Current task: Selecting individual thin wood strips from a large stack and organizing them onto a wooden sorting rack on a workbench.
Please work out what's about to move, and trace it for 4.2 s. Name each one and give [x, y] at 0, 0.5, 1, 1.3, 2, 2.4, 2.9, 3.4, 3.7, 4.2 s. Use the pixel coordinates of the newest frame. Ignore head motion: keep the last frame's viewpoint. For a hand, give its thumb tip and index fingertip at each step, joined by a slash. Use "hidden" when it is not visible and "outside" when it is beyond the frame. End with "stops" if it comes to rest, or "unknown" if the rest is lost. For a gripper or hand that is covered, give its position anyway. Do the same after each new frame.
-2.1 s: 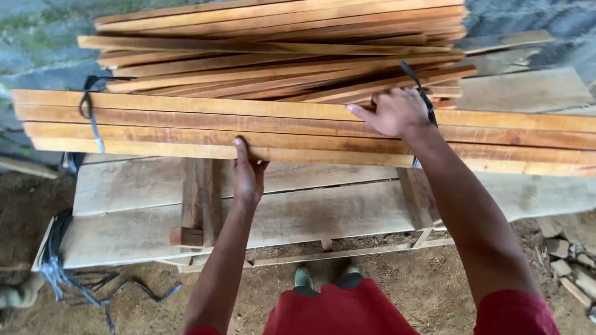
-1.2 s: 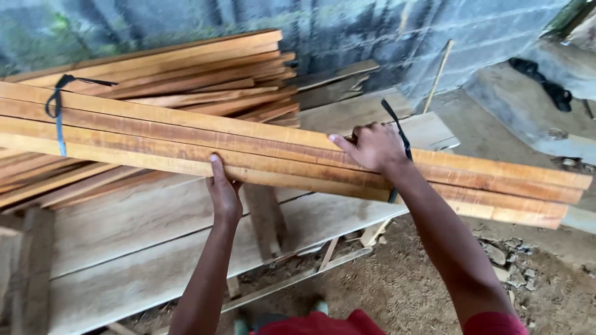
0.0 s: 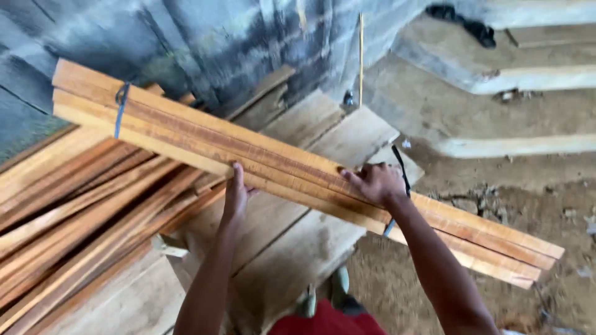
tied bundle of wood strips: [298, 177] [336, 168] [351, 171] [366, 185] [368, 178] [367, 179] [369, 174] [367, 178] [369, 183] [358, 177]
left hand: [236, 158]/[240, 162] [279, 159]/[280, 168] [293, 152]/[290, 167] [315, 164]/[290, 168] [322, 184]/[307, 167] [319, 184]/[306, 166] [324, 184]/[314, 167] [324, 186]/[313, 166] [318, 195]/[313, 171] [326, 195]/[314, 172]
right hand: [344, 173]/[364, 183] [367, 178]/[380, 193] [372, 183]/[384, 200] [360, 191]/[368, 180] [354, 217]/[361, 176] [354, 215]/[363, 174] [354, 211]/[362, 171] [351, 213]/[362, 171] [353, 216]/[363, 174] [350, 210]/[362, 174]

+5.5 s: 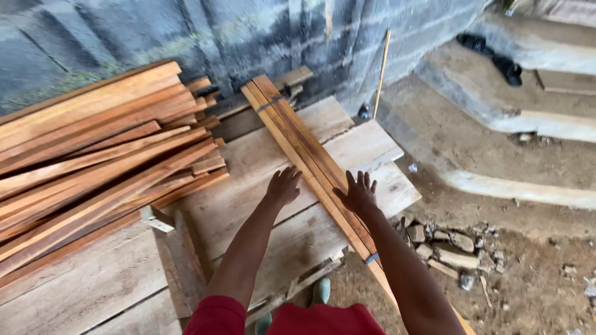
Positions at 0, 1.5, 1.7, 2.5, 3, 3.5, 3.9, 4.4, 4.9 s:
left hand: [297, 190]/[300, 173] [201, 180]/[204, 162] [196, 184]/[200, 167] [184, 204]/[188, 187] [166, 221]/[166, 201] [107, 231]/[102, 211] [11, 251]/[2, 230] outside outside
right hand: [333, 189]/[347, 171] [271, 162]/[283, 138] [272, 164]/[284, 140] [267, 170]/[276, 146] [250, 181]/[257, 155] [196, 177]/[199, 150] [130, 183]/[132, 156] [80, 162]/[75, 136] [69, 119]/[58, 94]

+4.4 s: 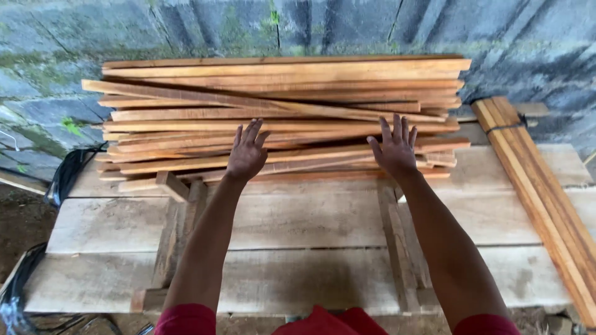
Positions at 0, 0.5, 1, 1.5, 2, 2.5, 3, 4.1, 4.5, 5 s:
thin orange wood strip: [287, 69] [287, 69] [287, 69] [301, 78] [293, 99] [295, 188] [295, 230] [297, 216] [297, 216] [297, 222]
left hand: [263, 150]/[267, 132] [244, 111]/[242, 92] [240, 85]/[233, 66] [237, 87]/[231, 73] [235, 104]/[220, 95] [232, 196]/[216, 189] [240, 236]/[230, 226] [247, 216]/[240, 207] [240, 217]/[237, 206] [241, 225]/[235, 214]
right hand: [369, 138]/[382, 118] [364, 99]/[373, 78] [352, 80]/[363, 57] [358, 83]/[365, 69] [366, 107]/[373, 91] [357, 189]/[376, 180] [350, 236]/[361, 222] [351, 216]/[361, 206] [355, 216]/[362, 203] [355, 228]/[363, 213]

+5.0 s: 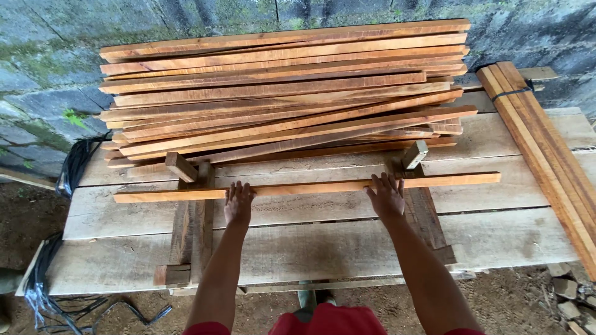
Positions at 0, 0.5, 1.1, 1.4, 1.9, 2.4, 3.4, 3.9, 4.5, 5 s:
thin orange wood strip: [309, 188] [309, 190] [305, 194] [308, 193] [310, 194] [307, 196] [304, 212] [310, 211] [307, 218] [307, 230]
left hand: [255, 194]/[248, 184] [250, 195]/[243, 195] [248, 201]/[242, 199] [248, 201]/[245, 196] [250, 200]/[246, 197] [247, 205]/[242, 199] [251, 221]/[242, 218] [246, 218]/[245, 213] [251, 223]/[245, 222] [252, 239]/[249, 236]
right hand: [366, 189]/[373, 176] [372, 184]/[372, 182] [368, 197]/[377, 196] [374, 194]/[375, 184] [373, 194]/[375, 187] [372, 200]/[378, 192] [371, 212]/[374, 208] [378, 212]/[379, 203] [374, 215]/[374, 210] [374, 231]/[378, 225]

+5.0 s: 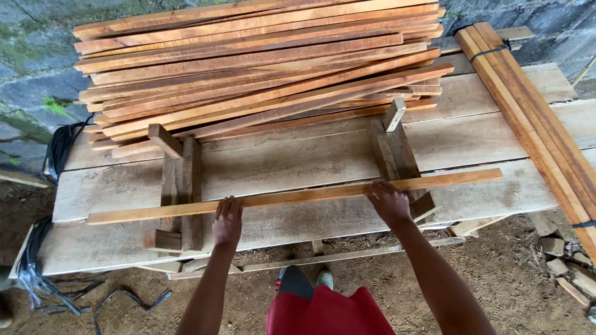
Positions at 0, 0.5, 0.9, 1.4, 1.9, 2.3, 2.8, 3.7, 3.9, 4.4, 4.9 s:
thin orange wood strip: [298, 195] [300, 189] [302, 197] [301, 204] [298, 208] [302, 202] [293, 199] stops
thin tan-brown wood strip: [255, 72] [255, 72] [255, 72] [255, 72] [255, 72] [255, 72] [255, 72] [255, 72] [255, 72] [255, 72] [264, 63]
left hand: [243, 206]/[240, 203] [245, 199]/[242, 193] [246, 210]/[240, 203] [245, 216]/[244, 206] [291, 225]/[288, 201] [225, 223]/[232, 205] [231, 237]/[226, 204] [220, 136]/[220, 128] [214, 115]/[213, 104] [213, 83]/[210, 60] [222, 77]/[211, 63]
right hand: [365, 194]/[368, 188] [369, 187]/[367, 177] [366, 194]/[370, 188] [368, 204]/[369, 192] [323, 219]/[314, 202] [385, 206]/[371, 182] [360, 192]/[371, 179] [352, 101]/[362, 95] [343, 85]/[349, 78] [334, 64]/[334, 49] [328, 60]/[333, 45]

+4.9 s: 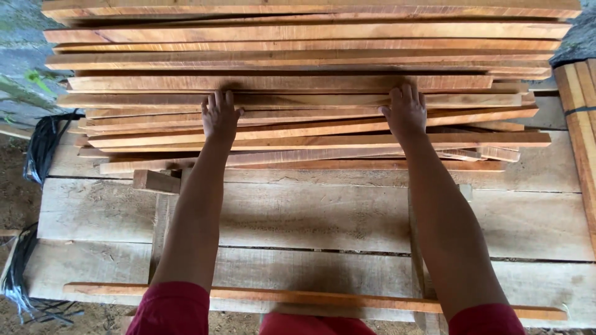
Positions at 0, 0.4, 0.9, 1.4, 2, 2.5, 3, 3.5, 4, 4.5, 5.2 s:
thin tan-brown wood strip: [296, 100] [296, 109] [313, 149] [304, 214] [303, 214] [300, 195] [300, 208] [299, 206] [300, 210] [304, 219] [296, 230]
left hand: [241, 112]/[228, 96] [235, 112]/[228, 102] [233, 160]/[218, 149] [251, 227]/[241, 214] [242, 218]/[238, 199] [247, 197]/[244, 185] [247, 218]/[242, 199] [245, 217]/[243, 197] [249, 234]/[245, 213] [250, 244]/[245, 222] [237, 262]/[235, 244]
right hand: [382, 110]/[393, 95] [389, 118]/[395, 101] [409, 155]/[421, 143] [409, 227]/[418, 216] [398, 213]/[396, 209] [394, 193]/[394, 190] [388, 216]/[392, 202] [395, 216]/[400, 203] [394, 225]/[407, 220] [389, 248]/[404, 225] [381, 251]/[397, 235]

